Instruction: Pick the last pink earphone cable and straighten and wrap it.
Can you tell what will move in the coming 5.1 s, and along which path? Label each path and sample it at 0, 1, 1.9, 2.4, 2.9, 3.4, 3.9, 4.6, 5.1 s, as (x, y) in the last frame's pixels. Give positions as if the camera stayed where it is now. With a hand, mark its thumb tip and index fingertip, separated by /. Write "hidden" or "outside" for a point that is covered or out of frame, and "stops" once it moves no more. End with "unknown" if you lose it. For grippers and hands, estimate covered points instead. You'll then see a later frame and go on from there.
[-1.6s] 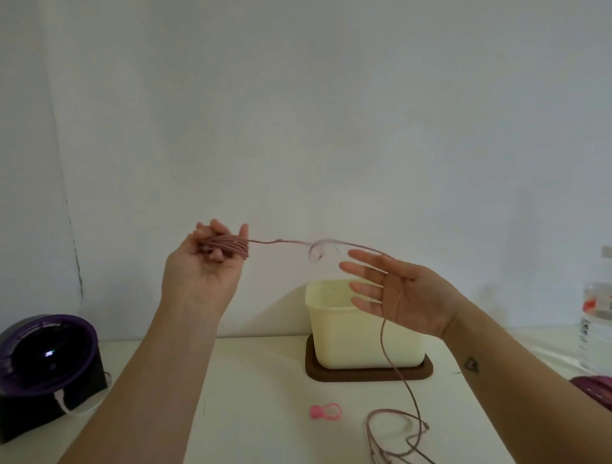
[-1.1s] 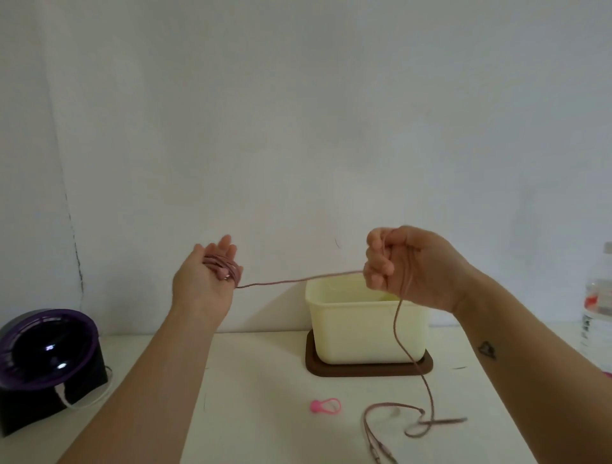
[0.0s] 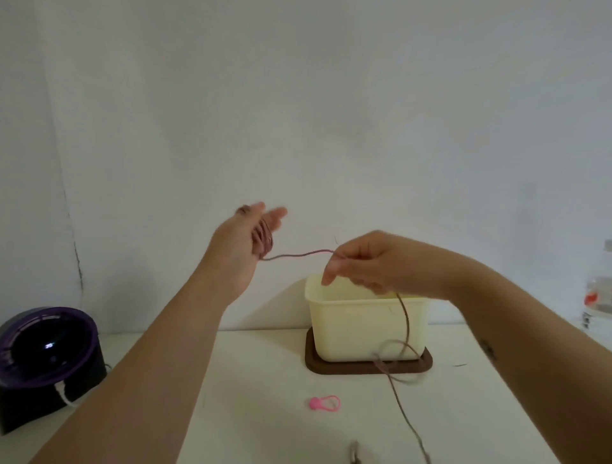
pink earphone cable: (262, 236) (310, 272) (316, 301) (309, 280) (321, 271) (311, 277) (313, 279) (312, 323) (303, 324)
left hand: (258, 206)/(270, 210) (319, 234)/(348, 274) (329, 262)/(355, 298) (315, 241)/(335, 267) (318, 228)/(354, 243) (305, 245)/(330, 247) (297, 242)/(335, 254) (323, 308)/(335, 302) (291, 302)/(308, 300)
right hand: (327, 262)/(322, 285) (332, 246)/(345, 275) (349, 233)/(351, 257) (324, 271)/(331, 295) (324, 255)/(323, 285) (318, 292)/(319, 303) (314, 291)/(324, 282) (311, 337)/(312, 297) (304, 317)/(297, 310)

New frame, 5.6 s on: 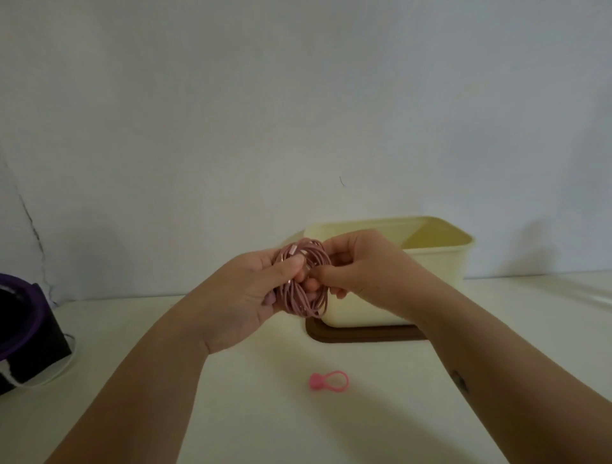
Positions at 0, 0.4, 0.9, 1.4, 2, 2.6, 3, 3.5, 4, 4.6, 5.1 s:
pink earphone cable: (302, 280) (313, 278) (323, 292) (318, 304) (318, 297) (323, 281) (343, 296) (338, 302) (329, 303) (334, 323) (319, 296)
left hand: (302, 259)/(313, 272) (313, 250)/(318, 270) (319, 256)/(318, 287) (328, 257)/(326, 289) (301, 237)/(321, 271) (302, 250)/(333, 259) (326, 284)/(312, 249) (361, 316)/(325, 209) (346, 300)/(340, 292) (359, 336)/(344, 343) (319, 302)/(302, 300)
right hand: (313, 275)/(301, 272) (320, 272)/(311, 270) (324, 280)/(332, 284) (319, 290)/(326, 293) (309, 291)/(307, 289) (331, 254)/(321, 243) (337, 276)/(327, 269) (325, 284)/(312, 279) (338, 285)/(319, 287) (345, 297)/(330, 301) (323, 278)/(310, 279)

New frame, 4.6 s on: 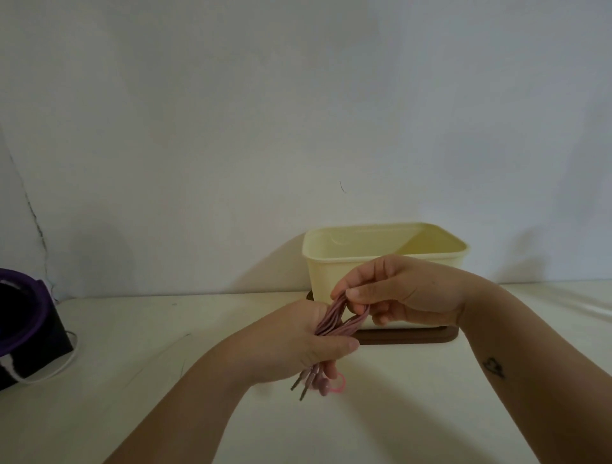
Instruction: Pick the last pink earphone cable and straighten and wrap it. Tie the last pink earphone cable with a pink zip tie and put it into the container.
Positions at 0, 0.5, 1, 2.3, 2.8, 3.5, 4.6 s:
pink earphone cable: (334, 325) (320, 300) (295, 302) (333, 364) (346, 367) (331, 340) (399, 358)
pink zip tie: (335, 385) (335, 385) (335, 385) (361, 370) (371, 375) (415, 352) (418, 371)
left hand: (357, 339)/(343, 344) (319, 305)/(303, 303) (296, 308)/(295, 322) (345, 347)/(367, 368) (367, 358)/(381, 373) (342, 338)/(350, 354) (416, 360)/(427, 390)
right hand: (345, 301)/(330, 304) (324, 282)/(311, 283) (307, 284)/(287, 284) (370, 353)/(360, 339) (361, 370)/(367, 372) (402, 327)/(401, 324) (394, 334)/(405, 340)

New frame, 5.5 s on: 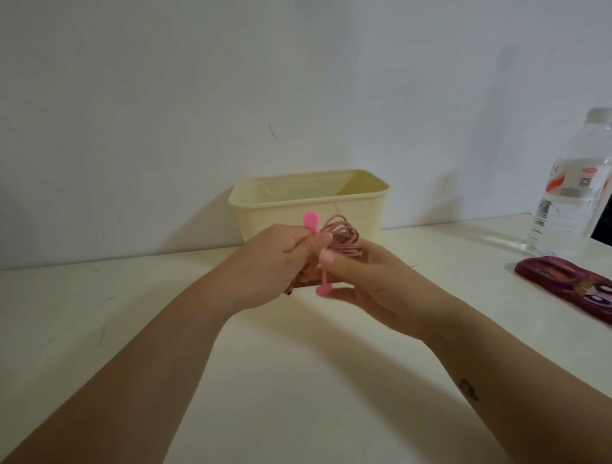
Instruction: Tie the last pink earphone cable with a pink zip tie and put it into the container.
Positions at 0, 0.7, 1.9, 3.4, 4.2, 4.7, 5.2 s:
pink earphone cable: (337, 244) (402, 294) (334, 280) (350, 279) (343, 265) stops
pink zip tie: (320, 260) (384, 259) (342, 256) (343, 262) (341, 247) (333, 252) (339, 254)
left hand: (333, 229)/(319, 269) (395, 261)/(366, 297) (339, 251)/(344, 274) (339, 253)/(339, 271) (337, 236)/(339, 246) (346, 245)/(326, 257) (343, 251)/(338, 255)
right hand: (315, 256)/(302, 253) (362, 278)/(354, 272) (335, 250)/(337, 241) (341, 254)/(343, 244) (343, 238)/(346, 217) (342, 245)/(334, 233) (340, 242)/(341, 238)

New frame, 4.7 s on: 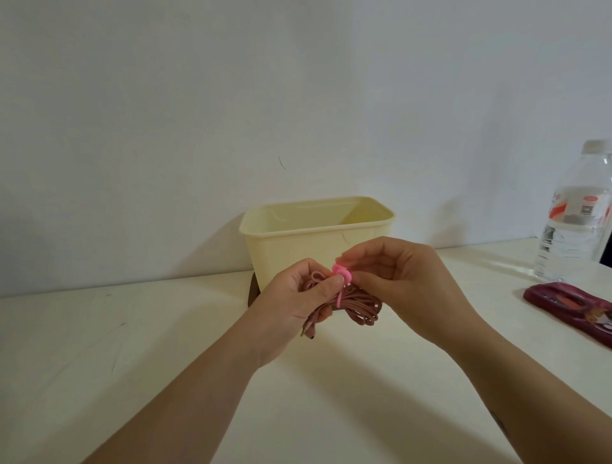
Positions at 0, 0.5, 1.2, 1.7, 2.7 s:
pink earphone cable: (344, 298) (348, 297) (352, 304) (336, 288) (317, 158)
pink zip tie: (341, 282) (348, 284) (351, 290) (340, 271) (318, 153)
left hand: (354, 276)/(335, 287) (352, 282)/(346, 284) (351, 289)/(351, 280) (342, 275)/(343, 270) (309, 129)/(314, 129)
right hand: (350, 275)/(342, 263) (348, 272)/(349, 268) (351, 275)/(350, 264) (338, 278)/(337, 257) (336, 149)/(337, 144)

